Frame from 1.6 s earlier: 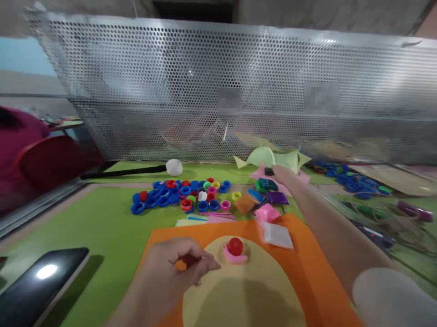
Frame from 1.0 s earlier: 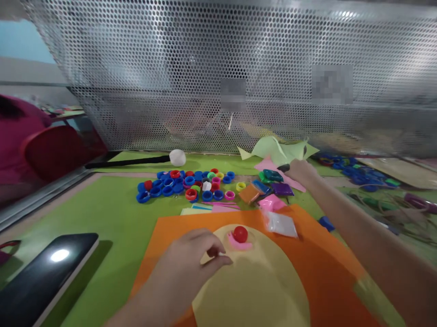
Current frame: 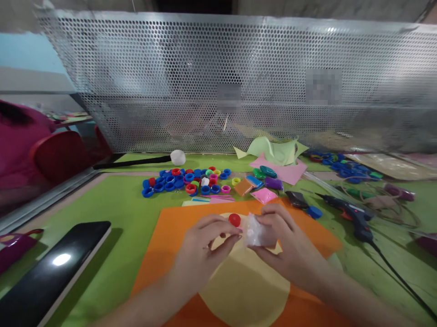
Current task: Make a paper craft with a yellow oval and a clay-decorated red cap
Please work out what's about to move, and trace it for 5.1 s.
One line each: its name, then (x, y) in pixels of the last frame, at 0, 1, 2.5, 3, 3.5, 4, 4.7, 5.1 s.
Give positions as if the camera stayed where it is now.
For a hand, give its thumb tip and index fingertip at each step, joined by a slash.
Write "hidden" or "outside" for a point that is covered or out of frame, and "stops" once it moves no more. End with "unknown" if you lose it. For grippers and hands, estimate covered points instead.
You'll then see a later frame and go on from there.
white clay packet in clear plastic: (260, 233) (254, 243) (257, 237) (257, 237) (257, 230) (254, 235) (249, 242) (253, 234)
black clay packet: (296, 199) (296, 199) (271, 185) stops
purple clay packet: (273, 183) (273, 183) (259, 176) stops
left hand: (233, 235)/(239, 238) (234, 237)/(238, 249) (220, 213)/(218, 222) (224, 219)/(226, 222) (228, 224)/(226, 232) (232, 239)/(238, 238) (228, 244)/(234, 249) (225, 233)/(232, 235)
right hand: (258, 240)/(255, 223) (251, 247)/(248, 236) (269, 191)/(273, 188) (256, 211)/(255, 203) (258, 240)/(251, 222) (255, 249)/(245, 222) (252, 253)/(241, 232) (255, 247)/(244, 223)

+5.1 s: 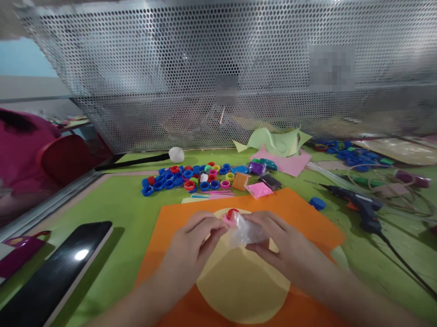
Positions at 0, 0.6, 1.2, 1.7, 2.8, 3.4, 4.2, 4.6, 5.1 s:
white clay packet in clear plastic: (247, 232) (245, 237) (267, 218) (271, 224) stops
small piece of white clay: hidden hidden (207, 215) (234, 245) hidden hidden hidden (245, 252) (244, 255)
left hand: (221, 230)/(228, 232) (226, 241)/(231, 245) (215, 213)/(214, 214) (237, 243)/(232, 216) (249, 264)/(240, 220) (247, 259)/(235, 213) (251, 270)/(240, 222) (250, 269)/(237, 219) (251, 270)/(240, 223)
right hand: (252, 243)/(241, 220) (252, 249)/(238, 226) (265, 225)/(260, 212) (247, 253)/(230, 236) (247, 250)/(257, 257) (248, 253)/(257, 259) (242, 260)/(255, 271) (249, 243)/(265, 255) (244, 257)/(256, 273)

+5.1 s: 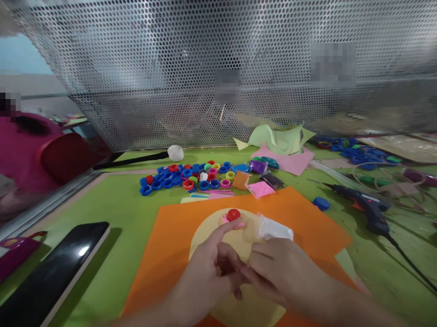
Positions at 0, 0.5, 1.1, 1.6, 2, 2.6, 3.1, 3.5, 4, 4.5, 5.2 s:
small piece of white clay: (245, 260) (245, 263) (245, 261) (245, 258) (245, 267) (242, 259) (239, 253) (250, 262) (246, 282) (248, 250) (246, 257)
left hand: (252, 275)/(241, 224) (251, 274)/(238, 221) (251, 278)/(239, 224) (248, 257)/(234, 220) (250, 254)/(244, 227) (249, 265)/(235, 223) (235, 237)/(228, 215) (254, 278)/(235, 216) (256, 287)/(228, 216) (250, 275)/(229, 212) (249, 260)/(230, 212)
right hand: (244, 262)/(257, 278) (245, 264)/(266, 271) (247, 260)/(263, 274) (252, 254)/(269, 264) (246, 267)/(264, 271) (246, 269)/(256, 278) (256, 253)/(271, 265) (253, 257)/(265, 274) (251, 279)/(261, 290) (250, 256)/(268, 261) (253, 247)/(269, 259)

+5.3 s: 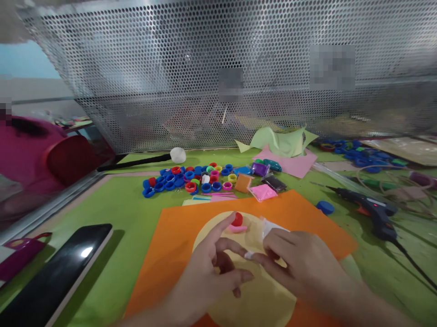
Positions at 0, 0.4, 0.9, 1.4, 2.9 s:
small piece of white clay: (249, 255) (251, 260) (252, 265) (253, 275) (248, 269)
left hand: (254, 272)/(233, 215) (257, 284)/(241, 224) (256, 281)/(233, 217) (254, 274)/(234, 219) (254, 267)/(242, 221)
right hand: (255, 253)/(274, 262) (247, 271)/(259, 284) (251, 259)/(267, 269) (259, 245)/(269, 258) (253, 261)/(262, 277)

